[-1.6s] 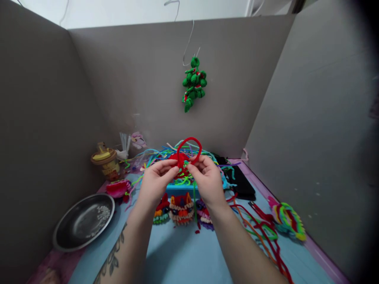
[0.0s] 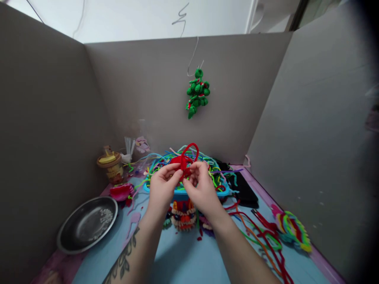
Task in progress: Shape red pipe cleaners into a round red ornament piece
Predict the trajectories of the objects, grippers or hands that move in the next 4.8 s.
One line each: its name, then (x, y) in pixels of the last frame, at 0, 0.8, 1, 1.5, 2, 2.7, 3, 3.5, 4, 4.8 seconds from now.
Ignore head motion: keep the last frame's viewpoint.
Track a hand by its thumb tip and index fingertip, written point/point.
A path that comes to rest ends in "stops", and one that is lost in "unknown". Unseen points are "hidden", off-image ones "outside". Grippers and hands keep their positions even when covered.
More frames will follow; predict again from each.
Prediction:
round red pipe cleaner ornament: (181, 163) (180, 162) (179, 162) (179, 163) (178, 162) (168, 160) (170, 162) (182, 164) stops
left hand: (184, 171)/(180, 166) (182, 170)/(179, 166) (181, 169)/(178, 166) (181, 170)/(179, 167) (180, 170)/(179, 166) (173, 167)/(169, 163) (174, 170)/(171, 165) (184, 175)/(184, 171) (187, 177)/(185, 170) (184, 175)/(181, 171)
right hand: (185, 179)/(188, 168) (184, 180)/(180, 177) (183, 179)/(177, 175) (182, 180)/(178, 173) (184, 178)/(178, 175) (165, 220)/(159, 232) (164, 218)/(158, 216) (195, 171)/(191, 171) (194, 173)/(192, 176) (186, 173)/(185, 176)

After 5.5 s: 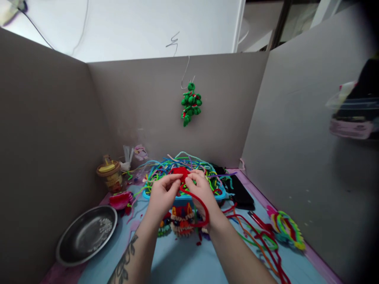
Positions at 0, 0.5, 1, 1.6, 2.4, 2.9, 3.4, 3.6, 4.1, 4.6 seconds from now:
round red pipe cleaner ornament: (181, 173) (174, 169) (182, 172) (178, 172) (177, 171) (180, 175) (182, 173) (184, 169) (176, 171) (177, 170)
left hand: (181, 181)/(183, 177) (174, 175)/(171, 170) (183, 181)/(180, 178) (181, 180)/(178, 176) (180, 182)/(178, 178) (183, 184)/(181, 182) (175, 182)/(176, 176) (178, 184)/(177, 175) (179, 184)/(180, 177) (179, 184)/(179, 178)
right hand: (186, 177)/(186, 184) (177, 192)/(170, 192) (198, 169)/(198, 171) (186, 176)/(187, 180) (185, 176)/(187, 182) (189, 175)/(191, 177) unknown

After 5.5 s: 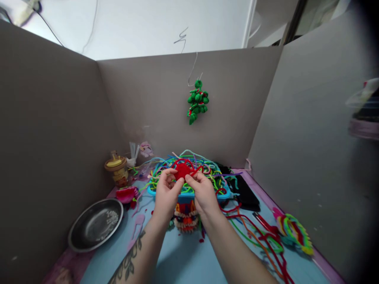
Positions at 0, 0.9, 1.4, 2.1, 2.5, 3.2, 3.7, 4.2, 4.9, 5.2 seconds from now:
round red pipe cleaner ornament: (183, 170) (182, 170) (172, 167) (161, 163) (173, 169) (174, 168) (176, 168) (180, 169) (187, 173) (183, 170)
left hand: (183, 179)/(176, 173) (184, 181)/(184, 175) (175, 177)/(176, 172) (163, 170)/(160, 165) (176, 175)/(174, 170) (175, 174)/(173, 169) (178, 175)/(176, 171) (181, 177)/(178, 172) (187, 182)/(186, 178) (183, 178)/(181, 174)
right hand: (186, 176)/(189, 180) (187, 175)/(191, 181) (186, 175)/(189, 180) (179, 182)/(181, 189) (198, 170)/(197, 168) (199, 176)/(194, 174) (198, 172)/(197, 171) (199, 171)/(196, 170) (193, 175)/(192, 170) (190, 176)/(189, 174)

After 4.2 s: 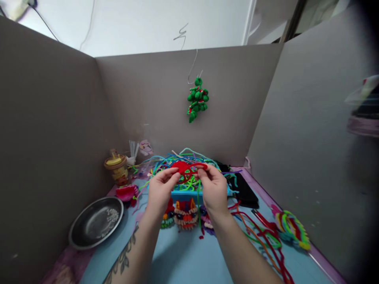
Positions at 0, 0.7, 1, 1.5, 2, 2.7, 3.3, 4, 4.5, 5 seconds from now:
left hand: (181, 174)/(178, 170) (187, 179)/(186, 175) (183, 175)/(181, 172) (175, 172)/(173, 168) (177, 174)/(175, 169) (179, 174)/(176, 170) (185, 176)/(182, 172) stops
right hand: (199, 169)/(196, 167) (193, 172)/(192, 168) (191, 173)/(190, 172) (186, 175)/(191, 179) (176, 185)/(182, 189) (181, 190)/(185, 199) (192, 173)/(190, 177) (191, 176)/(189, 173) (193, 174)/(189, 172) (191, 173)/(190, 177)

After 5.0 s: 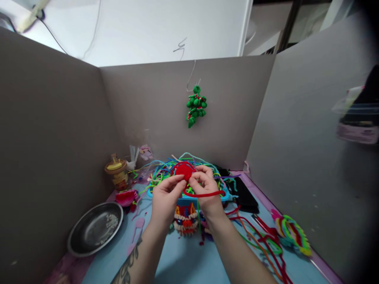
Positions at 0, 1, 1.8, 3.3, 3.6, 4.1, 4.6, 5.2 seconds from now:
right hand: (191, 178)/(190, 181) (199, 176)/(200, 171) (192, 178)/(190, 179) (190, 176)/(190, 172) (191, 175)/(192, 181) (192, 173)/(190, 178) (187, 177)/(186, 185) (188, 176)/(189, 186)

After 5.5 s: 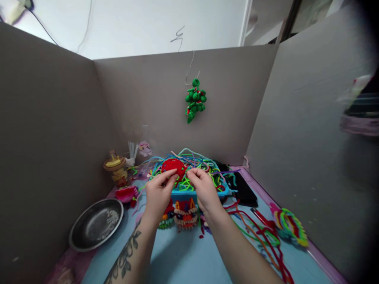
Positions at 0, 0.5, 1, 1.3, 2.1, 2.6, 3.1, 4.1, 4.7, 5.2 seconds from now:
round red pipe cleaner ornament: (173, 166) (176, 167) (168, 166) (177, 168) (180, 168) (176, 167) (176, 165) (183, 167) (178, 168) (178, 168)
left hand: (177, 177)/(177, 171) (178, 177)/(177, 171) (170, 172)/(168, 167) (177, 176)/(176, 170) (179, 178)/(178, 173) (177, 175)/(175, 170) (179, 176)/(177, 172) (186, 180)/(185, 174) (180, 177)/(178, 174) (181, 178)/(178, 175)
right hand: (189, 172)/(189, 175) (189, 175)/(190, 167) (195, 169)/(193, 172) (188, 173)/(186, 176) (171, 192)/(174, 171) (180, 179)/(186, 169) (175, 191)/(174, 195) (188, 174)/(190, 180) (191, 172)/(189, 174) (189, 174)/(186, 175)

